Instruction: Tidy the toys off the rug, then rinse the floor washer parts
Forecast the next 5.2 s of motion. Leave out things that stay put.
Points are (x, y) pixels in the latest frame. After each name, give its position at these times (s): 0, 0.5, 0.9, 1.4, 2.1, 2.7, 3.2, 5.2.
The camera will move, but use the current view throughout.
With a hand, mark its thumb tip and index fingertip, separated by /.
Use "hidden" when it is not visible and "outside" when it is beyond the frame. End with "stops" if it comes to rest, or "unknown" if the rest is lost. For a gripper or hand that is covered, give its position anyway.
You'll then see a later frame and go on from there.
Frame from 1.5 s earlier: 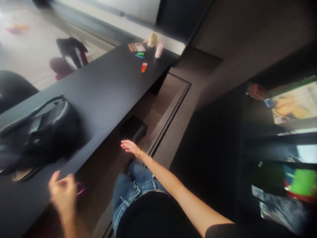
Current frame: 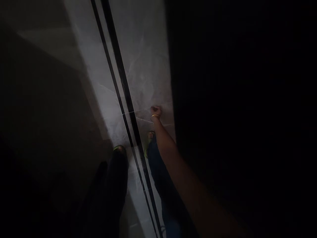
right hand: (152, 107)/(151, 107) (174, 163)/(176, 164) unknown

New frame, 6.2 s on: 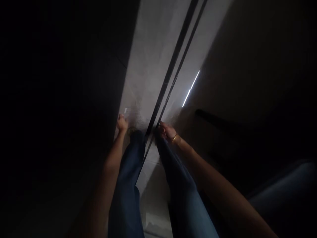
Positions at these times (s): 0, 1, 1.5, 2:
small pale scrap: (125, 111) (136, 184) hidden hidden
left hand: (126, 119)/(123, 117) (146, 194)/(136, 187) unknown

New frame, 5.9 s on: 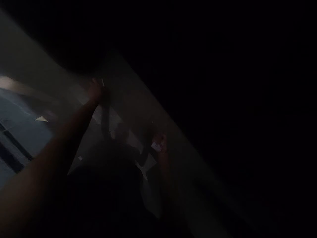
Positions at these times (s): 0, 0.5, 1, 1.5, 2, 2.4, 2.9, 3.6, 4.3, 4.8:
small white square packet: (157, 145) (152, 150) (125, 163) hidden hidden hidden hidden hidden hidden hidden
flat white strip: (103, 83) (68, 84) outside hidden hidden hidden hidden hidden hidden hidden
right hand: (160, 132)/(163, 139) (156, 133)/(156, 141) (62, 118)/(85, 136) unknown

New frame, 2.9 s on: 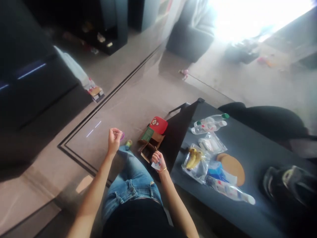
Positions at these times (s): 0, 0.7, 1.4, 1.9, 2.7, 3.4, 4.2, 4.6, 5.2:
purple plastic ring: (121, 136) (138, 91) (156, 86) (157, 97) (188, 68) (213, 55) (246, 48) (257, 54) hidden
small white square packet: (156, 165) (154, 118) (155, 112) (175, 111) hidden hidden hidden hidden hidden
left hand: (120, 133)/(117, 132) (139, 85)/(136, 89) (161, 84)/(156, 87) (160, 96)/(155, 98) (193, 61)/(188, 66) (215, 51)/(210, 56) (248, 46)/(243, 50) (259, 50)/(256, 51) (262, 46)/(257, 49)
right hand: (156, 152)/(159, 158) (161, 106)/(160, 110) (162, 108)/(161, 109) unknown

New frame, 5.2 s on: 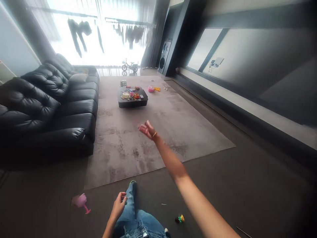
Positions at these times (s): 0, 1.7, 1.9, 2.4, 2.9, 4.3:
yellow, green and black toy figure: (180, 219) (180, 219) (180, 219) (180, 219) (185, 219) outside
left hand: (127, 196)/(126, 195) (168, 204)/(168, 202) (167, 204)/(167, 202) outside (186, 226)/(189, 219) outside

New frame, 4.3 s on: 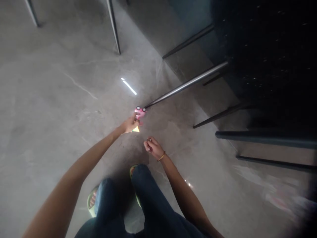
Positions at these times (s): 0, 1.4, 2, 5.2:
yellow, green and black toy figure: (135, 128) outside outside hidden
small pink toy figure: (140, 114) outside outside hidden
left hand: (140, 121)/(140, 115) outside outside unknown
right hand: (145, 139)/(147, 140) outside outside unknown

